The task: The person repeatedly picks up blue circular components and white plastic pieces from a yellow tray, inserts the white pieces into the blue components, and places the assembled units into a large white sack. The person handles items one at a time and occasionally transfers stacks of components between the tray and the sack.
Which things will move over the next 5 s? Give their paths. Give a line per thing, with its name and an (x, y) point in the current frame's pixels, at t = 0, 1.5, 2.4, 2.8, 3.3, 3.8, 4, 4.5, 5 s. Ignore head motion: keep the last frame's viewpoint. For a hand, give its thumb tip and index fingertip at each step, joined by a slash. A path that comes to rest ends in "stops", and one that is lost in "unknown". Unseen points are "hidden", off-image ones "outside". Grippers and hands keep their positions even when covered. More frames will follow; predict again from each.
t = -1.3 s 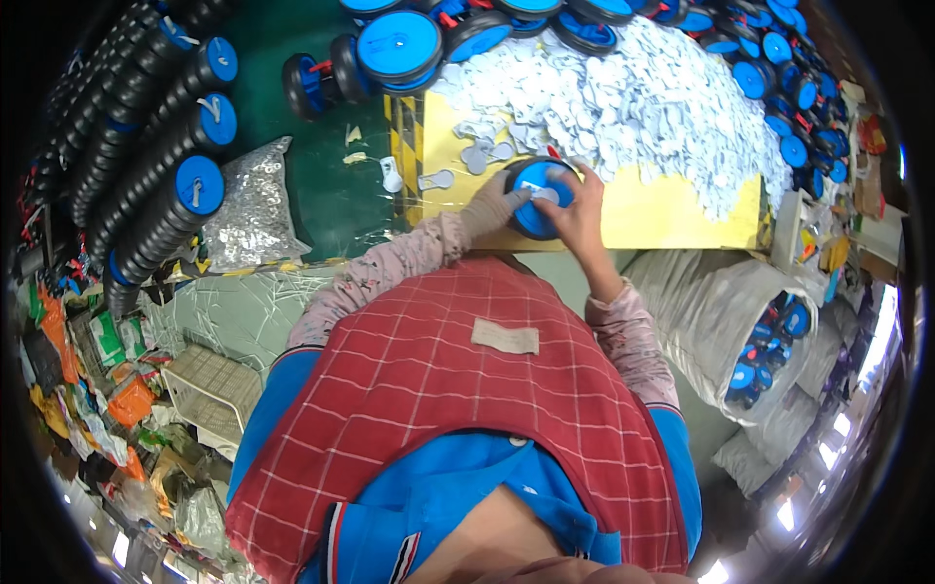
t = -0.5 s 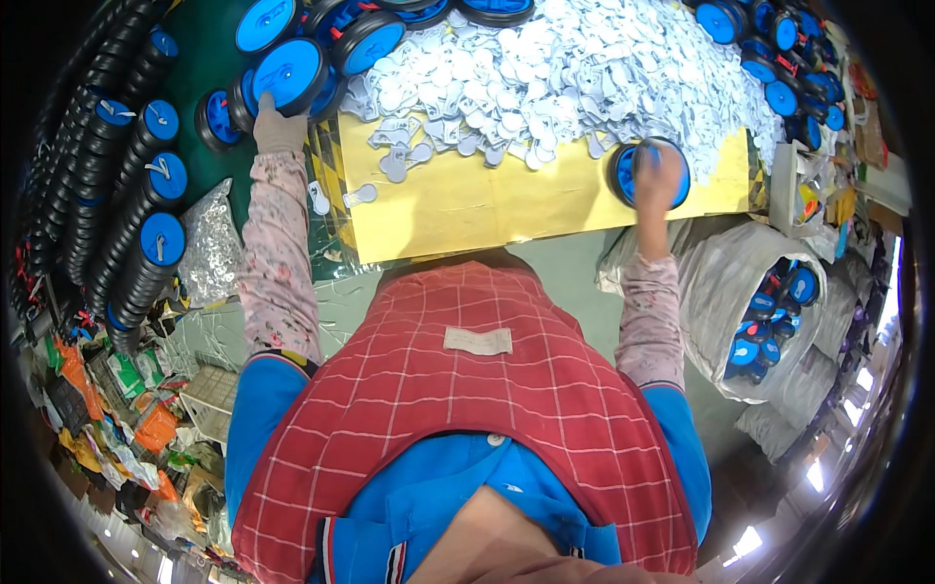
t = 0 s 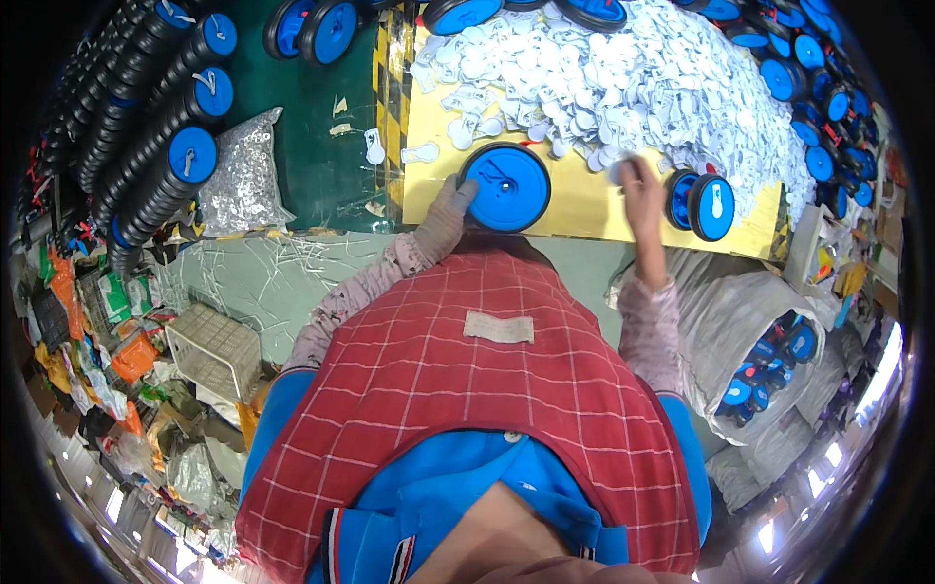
blue and black double wheel: (700, 204) (700, 204) (700, 204) (700, 204) (757, 229) hidden hidden hidden hidden
blue and black double wheel: (505, 187) (511, 172) (516, 180) (558, 213) (711, 285) hidden hidden hidden hidden
blue and black double wheel: (310, 29) (310, 29) (310, 29) (310, 29) (289, 64) (459, 188) (494, 186) (507, 187) (503, 187)
white keyhole-shaped plastic cap: (716, 201) (716, 201) (716, 201) (716, 201) (757, 223) hidden hidden hidden hidden
white keyhole-shaped plastic cap: hidden (615, 125) (517, 171) (556, 207) (704, 279) hidden hidden hidden hidden
white keyhole-shaped plastic cap: hidden hidden hidden hidden hidden hidden (617, 139) (532, 165) (540, 160)
left hand: (473, 188)/(474, 179) (478, 205)/(493, 190) (507, 169)/(502, 152) (430, 109)/(421, 83) (275, 61)/(257, 54) (401, 160)/(422, 159) (458, 184)/(459, 174) (493, 154)/(495, 153) (486, 118)/(485, 111)
right hand: (621, 166)/(622, 153) (614, 130)/(614, 114) (509, 174)/(540, 133) (582, 195)/(583, 182) (743, 276)/(751, 257) (687, 192)/(688, 181) (606, 141)/(619, 139) (545, 170)/(551, 158) (546, 167)/(549, 157)

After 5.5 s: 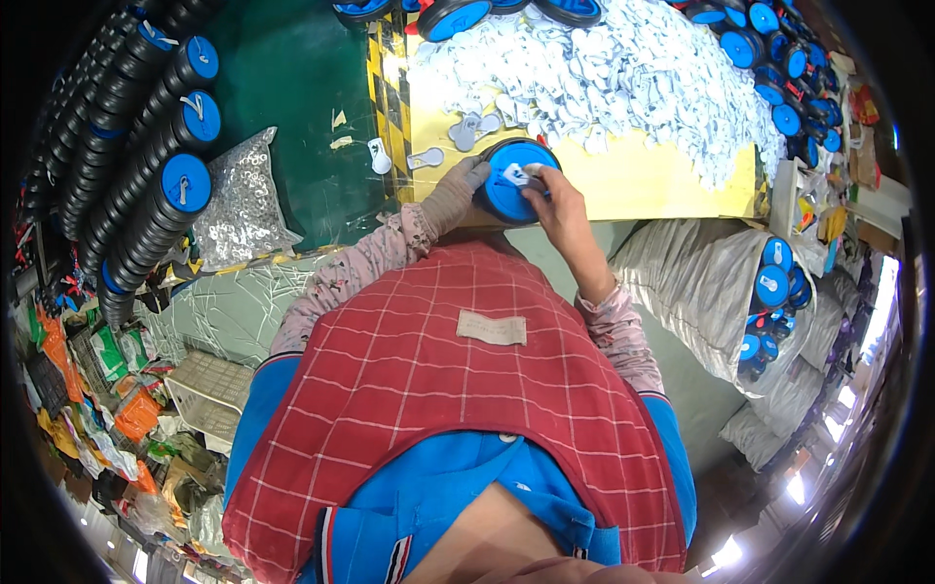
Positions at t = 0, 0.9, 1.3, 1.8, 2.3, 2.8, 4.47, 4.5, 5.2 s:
blue and black double wheel: (519, 180) (518, 180) (520, 170) (536, 179) (523, 176) (517, 175) (683, 169) stops
blue and black double wheel: (454, 18) (454, 18) (454, 18) (454, 18) (454, 18) (454, 18) (510, 172) stops
white keyhole-shaped plastic cap: hidden hidden hidden hidden (598, 120) (514, 173) (692, 175) stops
white keyhole-shaped plastic cap: hidden hidden hidden hidden hidden hidden (540, 172) (534, 176) (499, 169)
left hand: (487, 166)/(495, 165) (496, 176)/(484, 160) (488, 202)/(506, 182) (551, 162)/(555, 136) (486, 161)/(487, 162) (502, 167)/(499, 154) (486, 125)/(473, 116) (474, 136)/(459, 129) (486, 161)/(489, 156)
right hand: (526, 197)/(525, 173) (505, 185)/(521, 132) (571, 119)/(566, 101) (573, 120)/(574, 101) (579, 122)/(599, 122) (516, 195)/(510, 171) (549, 167)/(556, 148) (542, 173)/(550, 155) (509, 185)/(503, 169)

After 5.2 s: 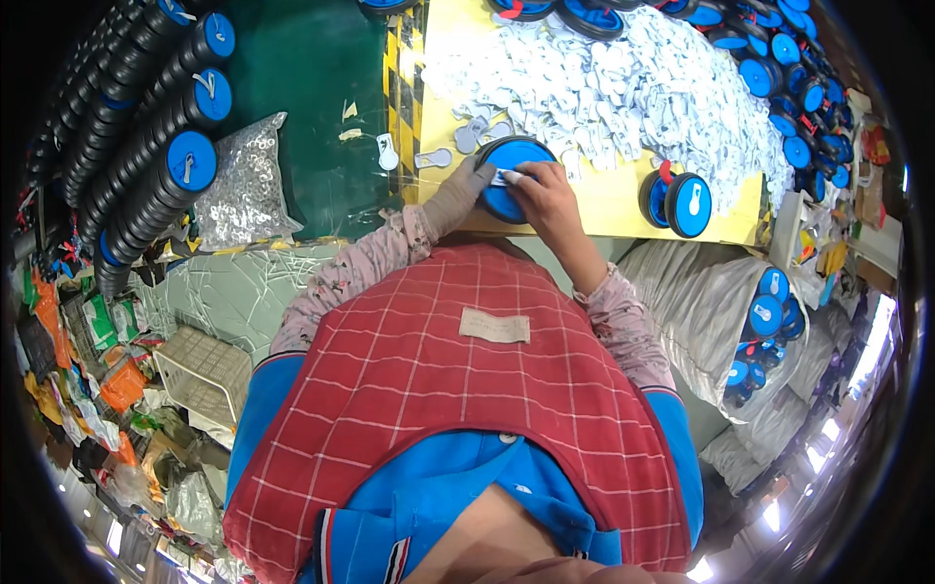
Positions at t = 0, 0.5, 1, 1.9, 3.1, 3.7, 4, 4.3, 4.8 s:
blue and black double wheel: (386, 4) (386, 4) (386, 4) (386, 4) (386, 4) (386, 4) outside (408, 155) (464, 164)
white keyhole-shaped plastic cap: hidden hidden (576, 90) (506, 176) hidden hidden hidden hidden hidden
white keyhole-shaped plastic cap: hidden hidden hidden hidden hidden (592, 147) (535, 169) (535, 180) (513, 167)
left hand: (493, 167)/(496, 161) (507, 189)/(495, 163) (471, 202)/(469, 180) (499, 168)/(493, 159) (533, 115)/(518, 72) outside/(347, 2) (377, 27)/(356, 10) (401, 120)/(413, 119) (438, 156)/(432, 149)
right hand: (514, 193)/(509, 177) (540, 125)/(533, 125) (574, 96)/(568, 81) (503, 184)/(517, 143) (809, 303)/(813, 304) (579, 155)/(592, 142) (525, 162)/(544, 162) (545, 177)/(546, 167) (517, 183)/(520, 160)

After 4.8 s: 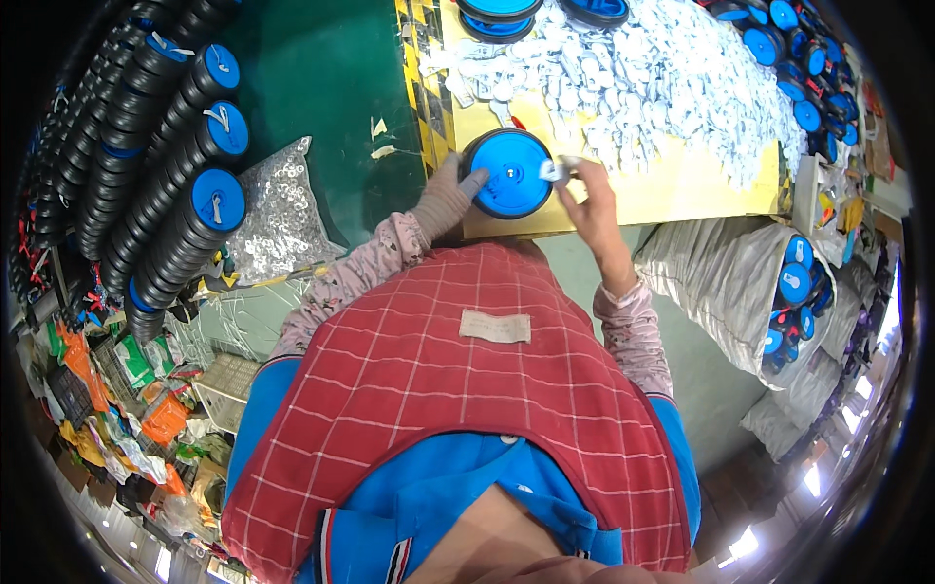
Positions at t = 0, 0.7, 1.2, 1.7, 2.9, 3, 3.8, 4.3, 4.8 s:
blue and black double wheel: (507, 172) (509, 171) (493, 168) (500, 162) (644, 186) (696, 192) (712, 164) stops
blue and black double wheel: (498, 15) (498, 15) (498, 15) (498, 15) (498, 15) (498, 15) (521, 172) (529, 166) (520, 165)
white keyhole-shaped plastic cap: (554, 169) (505, 171) hidden hidden hidden hidden hidden hidden hidden
white keyhole-shaped plastic cap: hidden hidden (560, 140) (562, 140) (662, 183) (717, 192) (732, 171) stops
white keyhole-shaped plastic cap: hidden hidden hidden hidden hidden hidden (583, 137) (516, 160) (514, 161)
left hand: (477, 164)/(467, 157) (496, 175)/(481, 154) (450, 196)/(451, 177) (477, 194)/(459, 178) (466, 66)/(451, 62) (442, 16)/(424, 19) (490, 163)/(490, 153) (494, 149)/(497, 144) (504, 150)/(495, 146)
right hand: (559, 184)/(561, 162) (514, 150)/(520, 130) (558, 148)/(560, 138) (562, 151)/(565, 131) (685, 177)/(672, 170) (734, 208)/(718, 200) (588, 152)/(586, 134) (522, 181)/(522, 161) (517, 159)/(524, 120)

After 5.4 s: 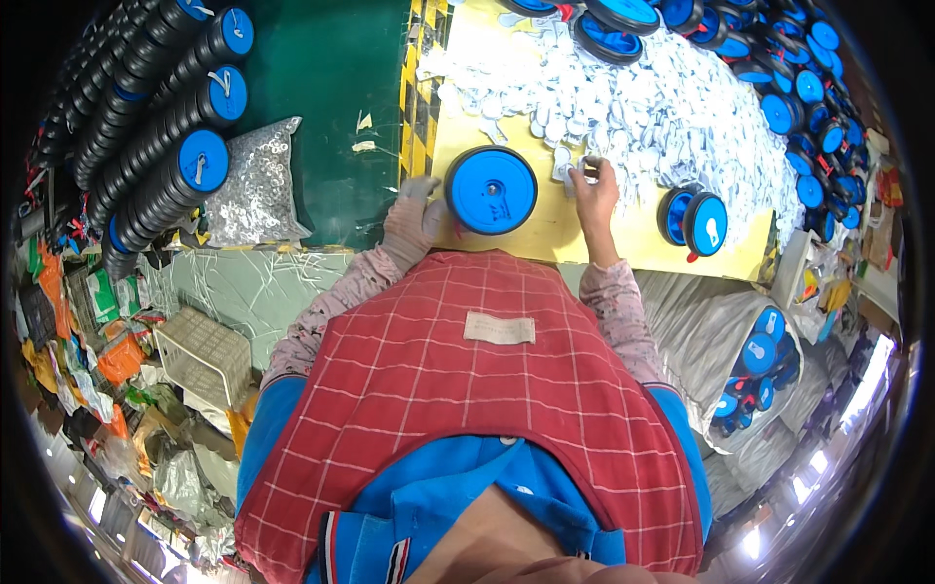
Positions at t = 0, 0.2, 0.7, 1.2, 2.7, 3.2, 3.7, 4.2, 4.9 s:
blue and black double wheel: (491, 190) (500, 184) (498, 190) (615, 266) hidden hidden hidden hidden hidden
blue and black double wheel: (614, 29) (614, 29) (614, 29) (614, 29) (614, 29) (600, 47) (511, 188) (519, 182) (513, 189)
white keyhole-shaped plastic cap: (583, 171) (545, 183) (496, 181) (625, 261) hidden hidden hidden hidden hidden
white keyhole-shaped plastic cap: hidden hidden hidden hidden hidden hidden (636, 165) (512, 197) (507, 187)
left hand: (452, 207)/(444, 180) (479, 144)/(465, 121) (486, 173)/(484, 169) (520, 157)/(525, 154) (544, 18)/(535, 13) (579, 46)/(575, 32) (484, 171)/(485, 167) (485, 165)/(492, 169) (497, 184)/(493, 169)
right hand: (572, 170)/(586, 160) (538, 197)/(548, 175) (489, 184)/(508, 143) (651, 242)/(632, 240) (663, 283)/(662, 279) (633, 171)/(639, 162) (620, 167)/(629, 154) (518, 212)/(516, 192) (533, 156)/(536, 142)

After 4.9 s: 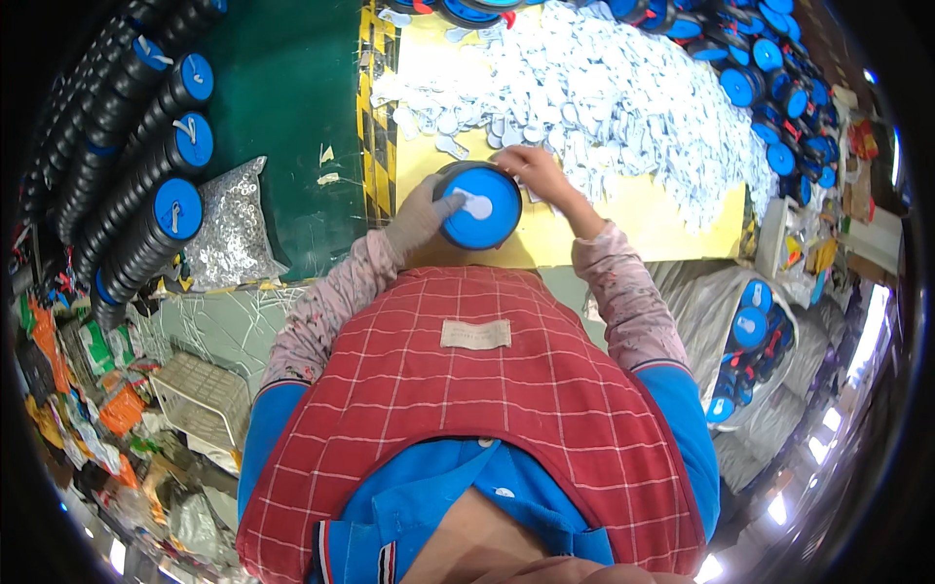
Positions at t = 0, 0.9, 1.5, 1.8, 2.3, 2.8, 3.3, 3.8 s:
blue and black double wheel: (478, 204) (471, 191) (466, 198) (462, 191) (414, 196) (381, 197) (348, 199) (348, 199)
blue and black double wheel: (482, 1) (482, 1) (482, 1) (482, 1) (482, 1) (482, 1) (463, 196) (475, 207)
white keyhole-shaped plastic cap: hidden (547, 113) (454, 200) (452, 192) (415, 191) (379, 189) (344, 189) (344, 189)
white keyhole-shaped plastic cap: hidden hidden hidden hidden hidden (596, 165) (577, 189) (479, 200)
left hand: (462, 201)/(458, 186) (432, 193)/(435, 188) (453, 195)/(442, 174) (448, 193)/(438, 174) (400, 238)/(388, 207) (450, 22)/(438, 16) (447, 214)/(446, 197) (469, 173)/(458, 154)
right hand: (495, 169)/(498, 155) (551, 121)/(546, 108) (466, 202)/(482, 151) (461, 191)/(473, 149) (555, 147)/(552, 126) (586, 177)/(589, 156) (569, 195)/(580, 177) (481, 218)/(490, 199)

